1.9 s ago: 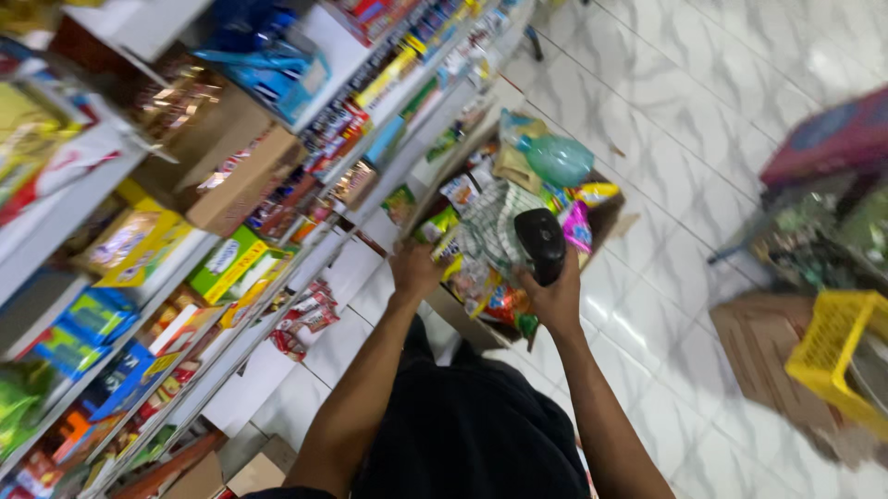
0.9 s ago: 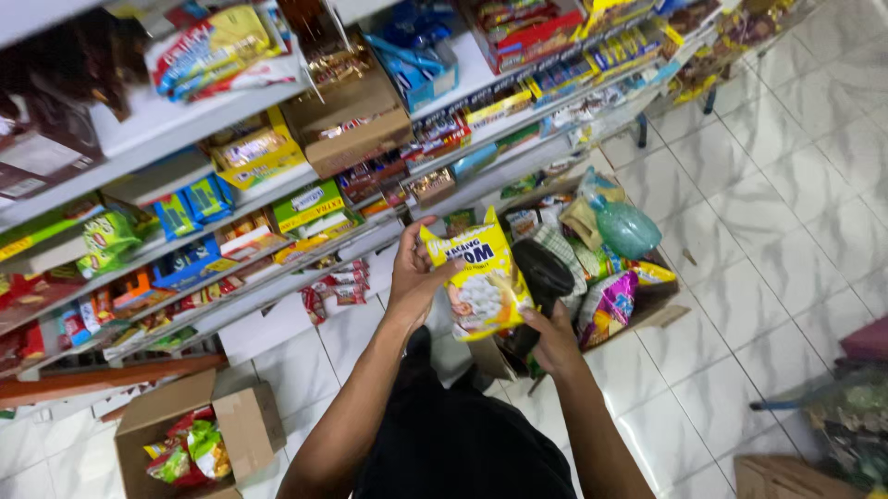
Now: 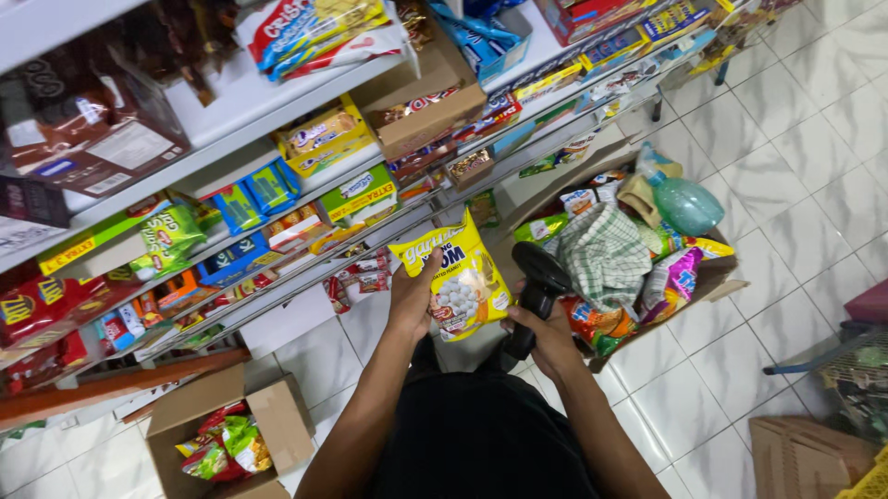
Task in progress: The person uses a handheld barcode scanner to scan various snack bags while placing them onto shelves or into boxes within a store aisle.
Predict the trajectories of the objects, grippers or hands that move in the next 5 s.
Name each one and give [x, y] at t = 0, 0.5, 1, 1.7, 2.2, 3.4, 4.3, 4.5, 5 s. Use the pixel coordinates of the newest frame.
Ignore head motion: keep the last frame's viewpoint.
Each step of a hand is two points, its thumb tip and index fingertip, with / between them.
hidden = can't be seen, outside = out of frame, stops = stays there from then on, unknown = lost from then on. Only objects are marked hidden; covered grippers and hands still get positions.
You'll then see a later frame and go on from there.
black handheld barcode scanner: [538, 281] [538, 286] [581, 262] [481, 257] [528, 263] [607, 286] [475, 272] [413, 280] [227, 341]
yellow Kacang Atom snack bag: [455, 280] [479, 290] [504, 281] [442, 271] [442, 292] [486, 289] [403, 291] [336, 315] [130, 404]
green and white checkered cloth: [604, 256] [604, 256] [565, 267] [472, 223] [498, 285] [557, 286] [561, 246] stops
left hand: [438, 252]/[441, 248] [480, 308]/[476, 275] [511, 300]/[497, 268] [450, 287]/[440, 261] [423, 285]/[434, 275] [476, 322]/[475, 285] [409, 335]/[395, 305] [344, 367]/[331, 334] [132, 483]/[22, 454]
right hand: [511, 311]/[518, 288] [515, 308]/[527, 287] [580, 283]/[600, 262] [462, 284]/[477, 263] [497, 293]/[497, 269] [570, 304]/[591, 298] [457, 307]/[456, 281] [401, 322]/[395, 290] [221, 391]/[213, 343]

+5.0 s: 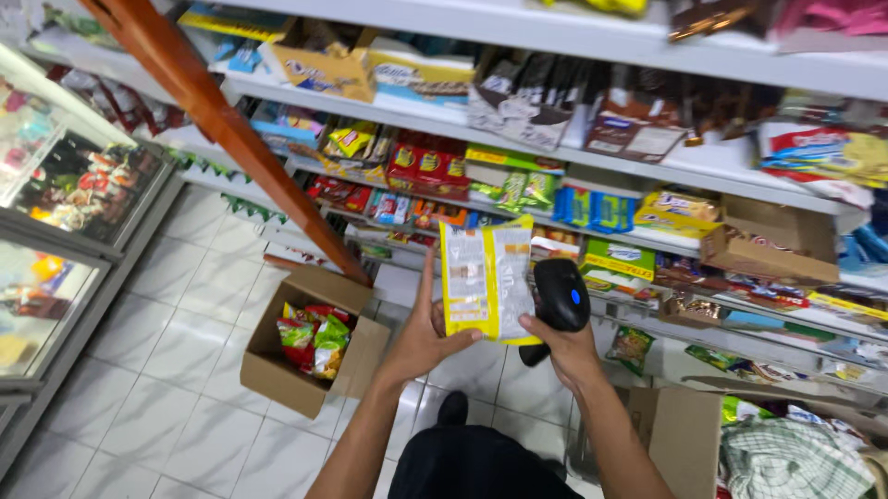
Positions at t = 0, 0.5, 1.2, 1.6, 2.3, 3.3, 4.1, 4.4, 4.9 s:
black handheld barcode scanner: [559, 295] [514, 287] [509, 286] [488, 328] [432, 363] [476, 333] [518, 310] [556, 323] [549, 325]
yellow Kacang Atom snack bag: [488, 280] [439, 274] [437, 287] [400, 275] [387, 266] [422, 281] [457, 366] [475, 333] [469, 348]
left hand: [478, 334]/[437, 255] [429, 340]/[425, 272] [424, 328]/[429, 290] [414, 329]/[401, 280] [403, 322]/[390, 271] [422, 318]/[419, 285] [457, 340]/[471, 320] [466, 309]/[471, 307] [467, 327]/[469, 331]
right hand: [523, 323]/[540, 286] [485, 315]/[498, 289] [474, 308]/[487, 284] [461, 348]/[468, 343] [409, 392]/[412, 378] [439, 347]/[452, 328] [487, 346]/[492, 326] [516, 337]/[532, 314] [510, 346]/[523, 321]

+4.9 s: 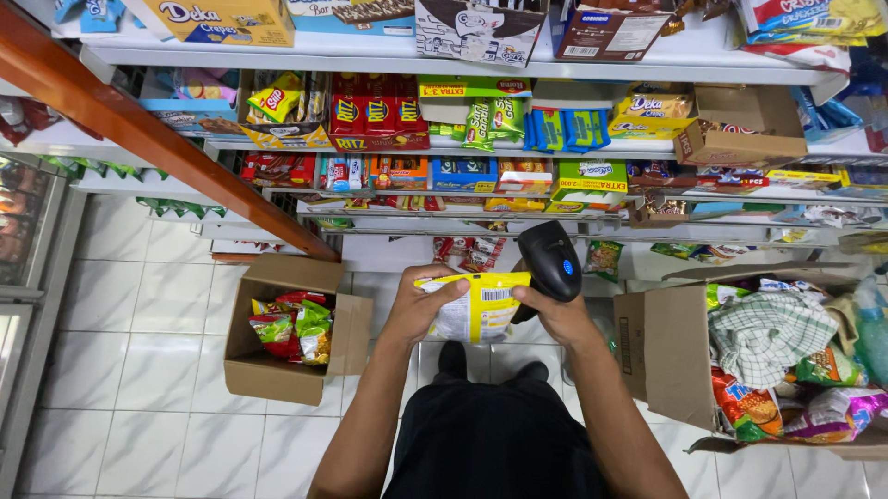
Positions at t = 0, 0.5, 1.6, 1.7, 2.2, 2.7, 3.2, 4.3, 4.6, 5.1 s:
black handheld barcode scanner: [549, 262] [551, 257] [559, 261] [574, 256] [709, 224] outside hidden hidden outside hidden
yellow Kacang Atom snack bag: [473, 305] [477, 302] [496, 295] [506, 289] [601, 222] [834, 142] hidden hidden outside hidden
left hand: [466, 285]/[468, 288] [459, 283]/[462, 281] [513, 352]/[531, 343] [516, 357]/[535, 342] [564, 242]/[551, 197] [757, 163]/[755, 127] unknown
right hand: [514, 293]/[521, 265] [516, 279]/[527, 261] [548, 281]/[537, 273] [543, 295]/[549, 277] [637, 260]/[674, 214] [857, 170]/outside outside outside outside unknown

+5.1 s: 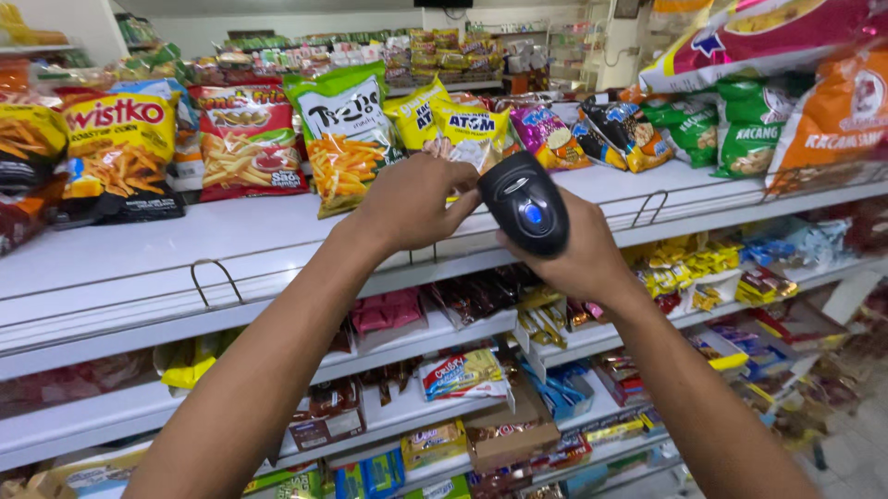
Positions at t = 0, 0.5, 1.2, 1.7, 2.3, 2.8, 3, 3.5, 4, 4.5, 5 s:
black handheld barcode scanner: [524, 204] [643, 448] outside outside outside outside outside outside outside outside outside
left hand: [475, 201]/[474, 192] [583, 464]/[587, 441] outside outside outside outside outside outside outside outside outside
right hand: [502, 241]/[514, 204] [596, 459]/[612, 440] outside outside outside outside outside outside outside outside outside

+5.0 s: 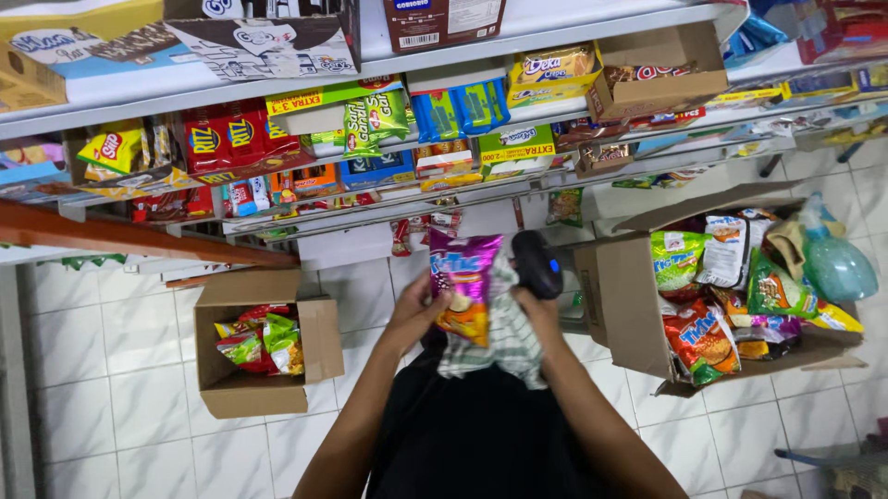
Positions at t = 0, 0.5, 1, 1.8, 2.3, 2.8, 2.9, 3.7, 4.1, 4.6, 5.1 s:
black handheld barcode scanner: [537, 265] [489, 282] [521, 333] [751, 291] [707, 256] [658, 238] [645, 237] [587, 247] [536, 234] [540, 227] [518, 287]
green and white checkered cloth: [499, 337] [472, 341] [519, 306] [727, 283] [709, 288] stops
purple TicTac snack bag: [463, 284] [418, 309] [499, 270] [647, 262] [629, 241] [573, 233] [562, 228] [502, 213] [489, 253] [490, 257] [461, 241]
left hand: [450, 293]/[444, 259] [400, 298]/[426, 292] [478, 248]/[515, 251] [631, 237]/[657, 244] [631, 260]/[604, 212] [575, 284]/[575, 238] [563, 278]/[551, 221] [491, 238]/[478, 244] [492, 253]/[483, 260] [485, 248]/[479, 254] [439, 233]/[441, 243]
right hand: [514, 295]/[514, 274] [473, 299]/[491, 280] [515, 345]/[529, 307] [717, 294]/[724, 292] [670, 266]/[677, 256] [617, 255]/[641, 228] [606, 254]/[622, 232] [553, 258]/[568, 248] [506, 257]/[510, 240] [512, 252]/[520, 234] [529, 308]/[527, 288]

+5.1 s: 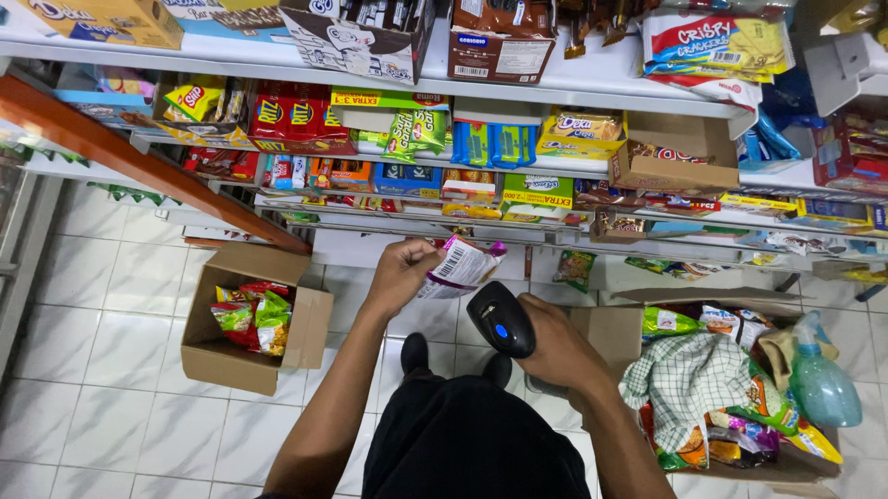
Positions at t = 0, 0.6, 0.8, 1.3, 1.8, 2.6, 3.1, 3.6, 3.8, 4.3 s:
black handheld barcode scanner: [502, 320] [565, 268] [596, 259] [669, 238] [836, 228] hidden hidden hidden hidden hidden
purple TicTac snack bag: [461, 266] [512, 271] [537, 265] [571, 222] [729, 177] hidden hidden outside outside outside
left hand: [442, 254]/[442, 264] [524, 341]/[531, 326] [537, 345]/[537, 316] [531, 249]/[537, 193] [673, 173]/[688, 122] unknown
right hand: [507, 343]/[510, 323] [543, 285]/[540, 270] [557, 287]/[562, 262] [596, 265]/[629, 222] [737, 211]/[793, 186] unknown

